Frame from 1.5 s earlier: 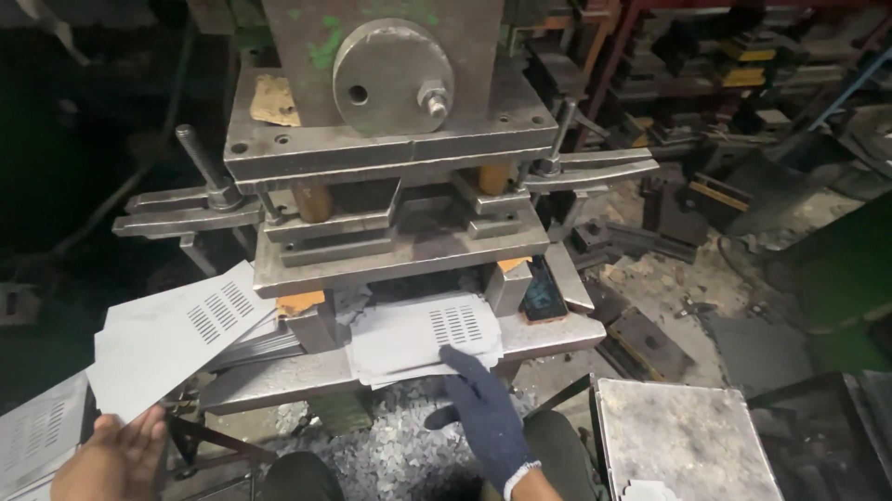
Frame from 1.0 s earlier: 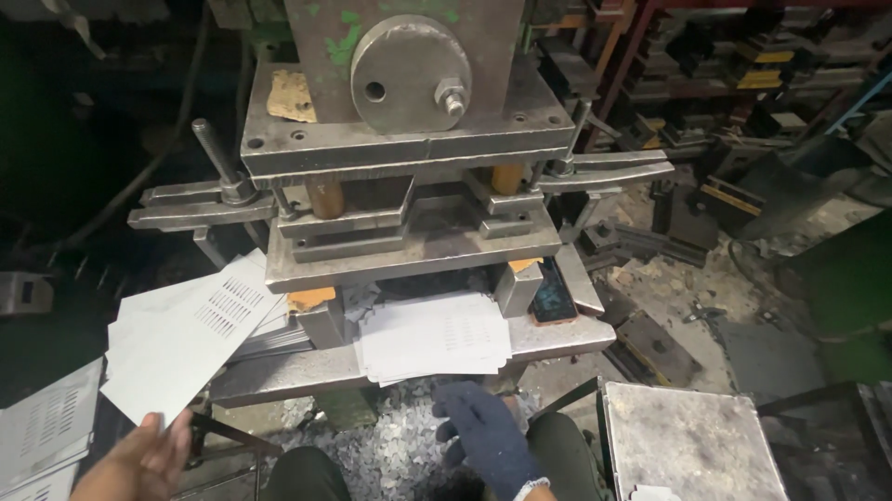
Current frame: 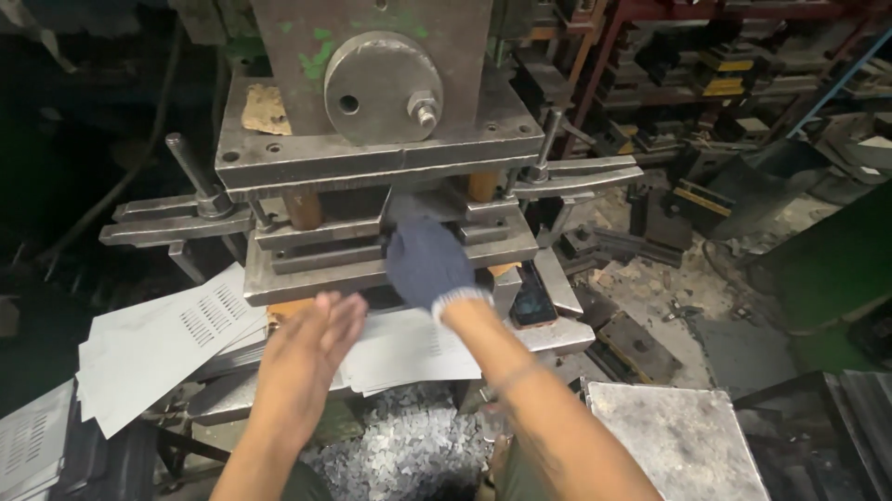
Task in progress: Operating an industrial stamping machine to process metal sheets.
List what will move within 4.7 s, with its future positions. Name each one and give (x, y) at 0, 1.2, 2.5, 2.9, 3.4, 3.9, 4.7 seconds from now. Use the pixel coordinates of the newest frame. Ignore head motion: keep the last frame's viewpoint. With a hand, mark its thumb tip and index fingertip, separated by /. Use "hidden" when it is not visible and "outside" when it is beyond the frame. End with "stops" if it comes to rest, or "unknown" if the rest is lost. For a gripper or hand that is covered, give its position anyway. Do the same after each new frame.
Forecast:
slotted metal sheet: (422, 209) hidden (401, 353) (412, 338) (407, 343) stops
slotted metal sheet: (167, 345) (166, 337) hidden (144, 373) (346, 304) (413, 191) hidden
left hand: (318, 298)/(341, 300) (87, 401)/(91, 419) unknown
right hand: (397, 242)/(404, 247) (402, 235)/(410, 238) (459, 379)/(440, 361) (441, 396)/(434, 370) (426, 385)/(414, 375) (397, 221)/(401, 223) (401, 232)/(410, 234)

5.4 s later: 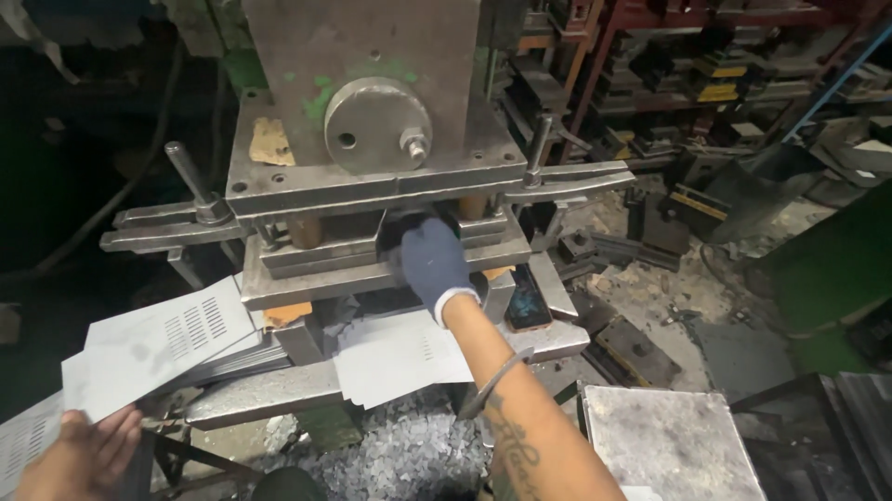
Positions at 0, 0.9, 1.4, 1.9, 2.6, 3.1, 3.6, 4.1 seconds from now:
slotted metal sheet: (160, 348) (159, 361) (150, 388) (334, 316) (419, 207) (410, 218) (401, 228) (393, 237)
slotted metal sheet: hidden (153, 347) (153, 347) (153, 347) (153, 347) (153, 347) (163, 355) (126, 388)
left hand: (63, 412)/(80, 420) (68, 444)/(75, 446) (82, 465)/(77, 446) (233, 375)/(250, 369) (262, 363)/(287, 356) (120, 447)/(145, 449) (78, 431)/(72, 437) (73, 453)/(63, 452)
right hand: (409, 237)/(411, 236) (414, 220)/(401, 222) (450, 369)/(429, 355) (429, 376)/(414, 373) (395, 239)/(402, 244) (400, 240)/(406, 242) (399, 236)/(407, 242) (411, 246)/(399, 250)

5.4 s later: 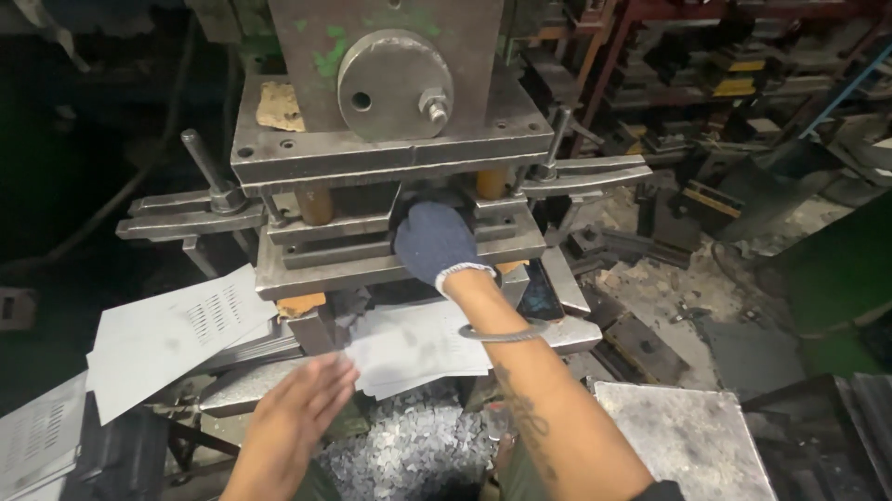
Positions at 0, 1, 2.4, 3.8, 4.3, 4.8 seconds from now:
slotted metal sheet: (432, 195) hidden (409, 344) (409, 344) (409, 344) hidden
slotted metal sheet: (178, 341) (180, 338) (408, 265) (432, 198) (430, 195) (428, 325)
left hand: (309, 363)/(334, 361) (99, 408)/(104, 412) (312, 299)/(331, 298) (148, 388)/(98, 401) (81, 423)/(112, 425) unknown
right hand: (408, 226)/(416, 233) (420, 227)/(429, 237) (426, 330)/(415, 328) (411, 225)/(418, 230) (433, 232)/(425, 224) (462, 364)/(442, 365)

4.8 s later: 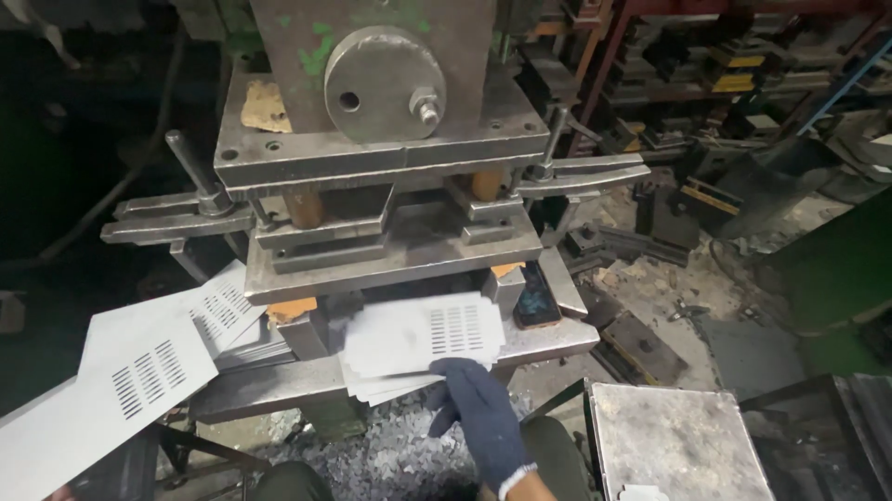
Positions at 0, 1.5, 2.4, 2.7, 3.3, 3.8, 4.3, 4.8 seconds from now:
slotted metal sheet: (422, 334) (408, 355) (408, 355) (408, 355) hidden hidden hidden hidden
slotted metal sheet: hidden (421, 202) hidden hidden (419, 346) (393, 358) stops
slotted metal sheet: (174, 317) (174, 317) (160, 353) (156, 387) (203, 374) (403, 243) (417, 204) (410, 226)
right hand: (457, 372)/(437, 373) (403, 232)/(413, 242) (408, 234)/(418, 242) (427, 243)/(427, 238) (456, 375)/(436, 372) (408, 289)/(403, 280) (412, 227)/(420, 238) (404, 235)/(412, 238)

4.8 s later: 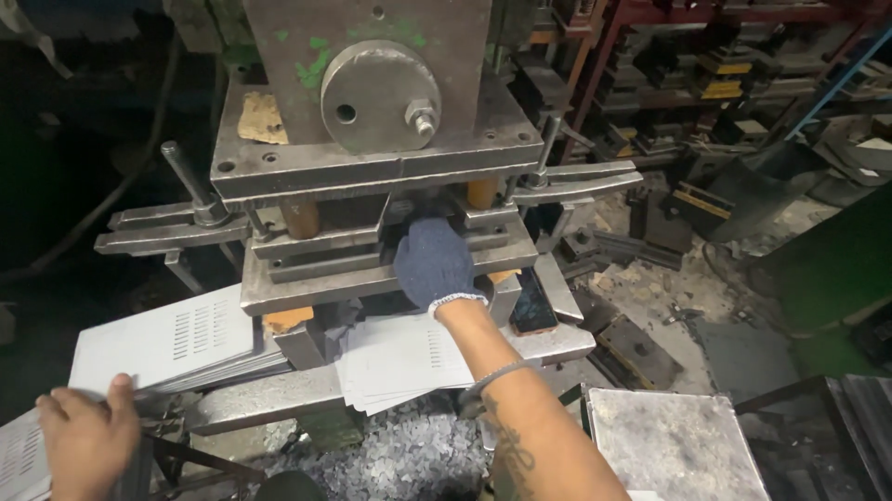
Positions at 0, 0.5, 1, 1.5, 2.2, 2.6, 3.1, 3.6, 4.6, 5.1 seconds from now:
slotted metal sheet: (415, 229) (408, 253) (400, 281) (426, 351) (407, 357) (407, 357) (407, 357) (407, 357) hidden hidden
slotted metal sheet: (162, 342) (173, 357) (90, 428) (275, 346) (426, 203) hidden hidden hidden (412, 346) (404, 355)
slotted metal sheet: hidden hidden (174, 342) (174, 342) (174, 342) (174, 342) (180, 363) (166, 358) (99, 417) (402, 279)
left hand: (120, 387)/(64, 405) (107, 430)/(120, 439) (6, 479)/(24, 484) (162, 402)/(180, 411) (312, 338)/(332, 335) (217, 454)/(240, 442) (128, 410)/(137, 418) (130, 420)/(132, 422) (111, 457)/(118, 431) (316, 306)/(336, 305)
right hand: (407, 239)/(414, 241) (416, 232)/(422, 234) (443, 302)/(417, 306) (453, 378)/(438, 383) (397, 237)/(402, 243) (413, 233)/(419, 240) (410, 234)/(417, 240) (413, 232)/(418, 238) (449, 371)/(428, 368) (419, 336)/(405, 331)

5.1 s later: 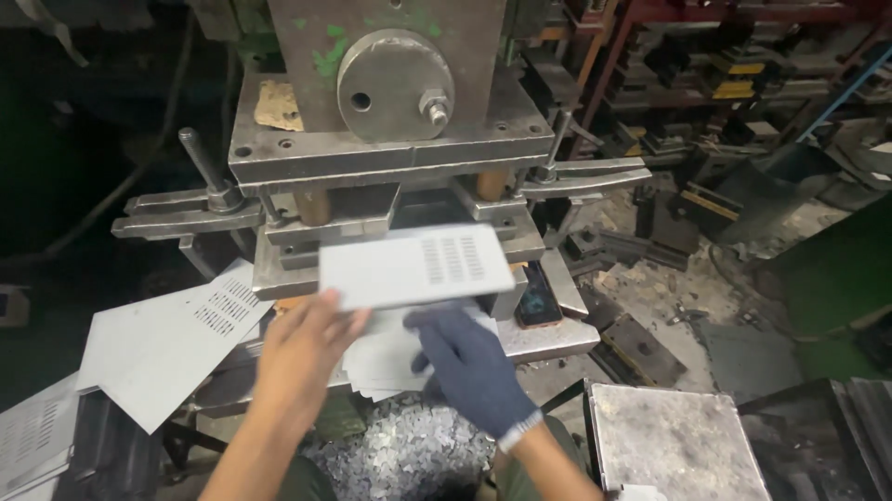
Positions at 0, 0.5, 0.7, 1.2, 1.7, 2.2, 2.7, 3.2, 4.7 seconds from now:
slotted metal sheet: (415, 267) (434, 192) hidden hidden hidden (426, 327) (410, 346) stops
slotted metal sheet: (174, 344) (174, 344) (174, 344) (174, 344) (178, 354) (166, 359) (418, 262) (458, 223) hidden
left hand: (322, 297)/(342, 296) (276, 400)/(299, 394) (235, 464)/(256, 454) (128, 435)/(181, 433) (146, 427)/(142, 426) (104, 440)/(107, 426) (319, 292)/(338, 293) (262, 382)/(285, 380) unknown
right hand: (424, 329)/(410, 324) (410, 225)/(417, 231) (425, 229)/(433, 232) (417, 231)/(424, 237) (428, 232)/(426, 226) (458, 362)/(437, 359) (419, 316)/(412, 320) (394, 246)/(396, 248) (426, 231)/(434, 236)

